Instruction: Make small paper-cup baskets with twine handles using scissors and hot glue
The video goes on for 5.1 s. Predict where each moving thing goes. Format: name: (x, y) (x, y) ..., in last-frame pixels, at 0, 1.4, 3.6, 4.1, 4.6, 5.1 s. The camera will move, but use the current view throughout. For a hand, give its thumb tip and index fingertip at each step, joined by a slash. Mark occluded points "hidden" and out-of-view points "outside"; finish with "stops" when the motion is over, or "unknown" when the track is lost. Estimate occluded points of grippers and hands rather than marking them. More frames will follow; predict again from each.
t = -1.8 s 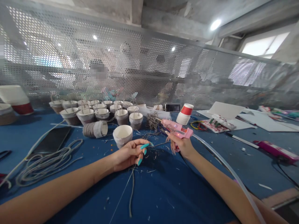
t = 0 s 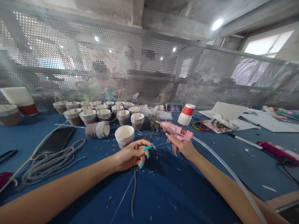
pink hot glue gun: (177, 131) (176, 131) hidden (221, 144) stops
thin pale wire strand: (125, 193) (122, 191) (113, 201) (112, 203) (131, 182) (154, 126)
left hand: (147, 150)/(150, 145) (146, 151)/(152, 144) (142, 150)/(148, 144) (141, 151)/(149, 145) (142, 147)/(146, 142) (157, 128)/(157, 122)

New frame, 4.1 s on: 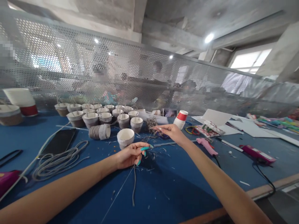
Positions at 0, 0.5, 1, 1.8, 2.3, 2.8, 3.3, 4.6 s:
short piece of grey cord: (135, 180) (135, 179) (136, 175) (137, 163) (138, 156) (137, 135) (138, 133) (142, 137)
thin pale wire strand: (119, 191) (134, 175) (153, 130) (169, 125) (165, 128) (158, 132) (160, 127) (155, 130)
left hand: (142, 150)/(148, 145) (143, 147)/(146, 143) (155, 131)/(156, 126) unknown
right hand: (159, 129)/(154, 127) (177, 127)/(184, 137) (161, 143)/(161, 146) (173, 127)/(174, 131) (169, 130)/(169, 133) (166, 133)/(164, 134) (168, 129)/(167, 130) (166, 135)/(164, 135)

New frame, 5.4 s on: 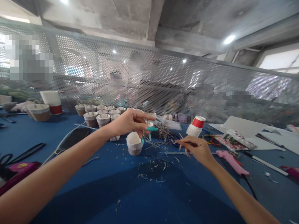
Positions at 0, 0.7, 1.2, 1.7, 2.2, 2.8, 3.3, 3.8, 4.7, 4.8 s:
left hand: (151, 128)/(157, 120) (150, 128)/(154, 118) (151, 127)/(154, 119) (151, 128)/(153, 119) (150, 128)/(153, 119) (142, 109)/(149, 113) (146, 117)/(150, 116) (148, 117)/(149, 116) (149, 119)/(151, 113) (149, 119)/(151, 112)

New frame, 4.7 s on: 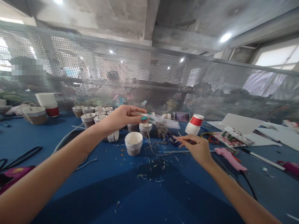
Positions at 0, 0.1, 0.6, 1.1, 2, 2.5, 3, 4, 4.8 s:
short piece of grey cord: (150, 144) (151, 144) (149, 140) (155, 147) (155, 148) (155, 148) (154, 150) (153, 151) (154, 152)
thin pale wire strand: (164, 129) (164, 129) (164, 128) (166, 134) (166, 134) (165, 136) (164, 137) (163, 140) (162, 143)
left hand: (146, 119)/(148, 113) (146, 119)/(148, 112) (143, 110)/(144, 108) (153, 128)/(152, 128) (153, 129)/(151, 129) (153, 130)/(151, 131) (153, 131)/(151, 132) stops
right hand: (180, 139)/(178, 139) (179, 139)/(178, 139) (178, 139)/(177, 139) (178, 139)/(177, 140) (179, 139)/(179, 139) (177, 139)/(177, 141) (176, 141)/(177, 143) (174, 144)/(179, 149) (173, 147)/(180, 153)

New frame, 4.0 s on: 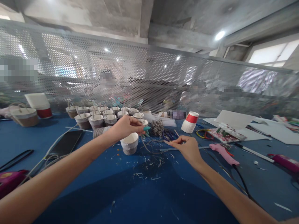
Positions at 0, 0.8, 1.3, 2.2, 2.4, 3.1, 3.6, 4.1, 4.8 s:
short piece of grey cord: (148, 149) (148, 151) (148, 150) (150, 150) (151, 151) (144, 172) (142, 171) (145, 171) (145, 170)
thin pale wire strand: (157, 138) (157, 141) (156, 141) (159, 137) (160, 137) (158, 146) (152, 151) (154, 150) (154, 149)
left hand: (146, 130)/(146, 130) (147, 130)/(146, 132) (145, 128)/(145, 130) (147, 127)/(148, 127) (148, 127)/(148, 128) (142, 152)/(143, 150) (140, 151)/(141, 150) (141, 152)/(142, 148) (140, 151)/(140, 147)
right hand: (169, 142)/(174, 146) (168, 144)/(175, 150) (166, 144)/(175, 148) (169, 142)/(167, 143) (172, 140)/(169, 141) (169, 142)/(171, 146) (162, 150)/(159, 150) (161, 150)/(162, 152) (165, 148)/(160, 149)

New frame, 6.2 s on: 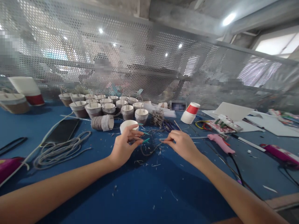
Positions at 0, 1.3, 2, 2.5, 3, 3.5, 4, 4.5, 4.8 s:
short piece of grey cord: (148, 155) (149, 153) (150, 152) (151, 150) (152, 149) (153, 148) (153, 145) (153, 144) (154, 143)
right hand: (164, 141)/(167, 144) (164, 140)/(163, 140) (165, 142)/(169, 143) (165, 140)/(162, 141) (166, 140)/(166, 141) (164, 140)/(168, 143) (169, 139)/(166, 141) (167, 140)/(172, 143) (167, 140)/(164, 141)

